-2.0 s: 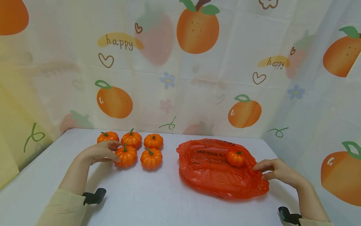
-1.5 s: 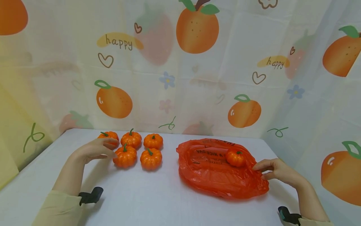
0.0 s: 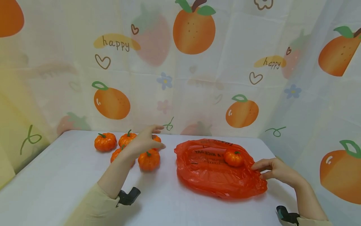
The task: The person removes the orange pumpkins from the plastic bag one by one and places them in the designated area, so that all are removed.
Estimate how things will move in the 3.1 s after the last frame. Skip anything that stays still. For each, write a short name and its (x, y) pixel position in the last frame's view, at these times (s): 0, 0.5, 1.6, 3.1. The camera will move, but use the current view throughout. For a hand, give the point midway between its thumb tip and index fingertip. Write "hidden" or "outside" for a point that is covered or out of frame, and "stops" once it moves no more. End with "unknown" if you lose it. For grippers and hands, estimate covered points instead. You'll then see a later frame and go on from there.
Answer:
left hand: (162, 136) (193, 143) (222, 151) (227, 151)

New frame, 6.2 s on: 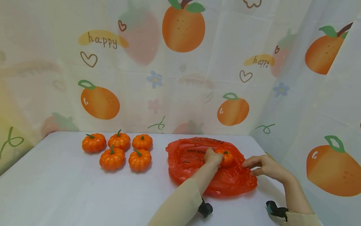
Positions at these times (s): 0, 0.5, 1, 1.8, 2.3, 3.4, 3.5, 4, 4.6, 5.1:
small orange pumpkin: (225, 158) (222, 158) (219, 157) (213, 151) (206, 146) (173, 129) (169, 128) (148, 124) (115, 129) (94, 139)
left hand: (215, 152) (213, 152) (210, 152) (204, 146) (197, 141) (164, 125) (160, 124) (139, 120) (106, 124) (87, 135)

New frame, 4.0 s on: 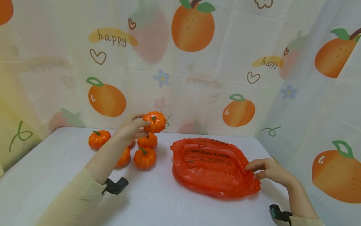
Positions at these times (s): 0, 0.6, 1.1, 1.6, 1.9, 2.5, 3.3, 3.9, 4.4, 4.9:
small orange pumpkin: (154, 122) (122, 127) (101, 136) (98, 141) (93, 146) (89, 156) stops
left hand: (145, 118) (113, 122) (94, 132) (89, 138) (86, 143) (82, 152) (81, 154) (81, 155) (78, 152) (67, 136)

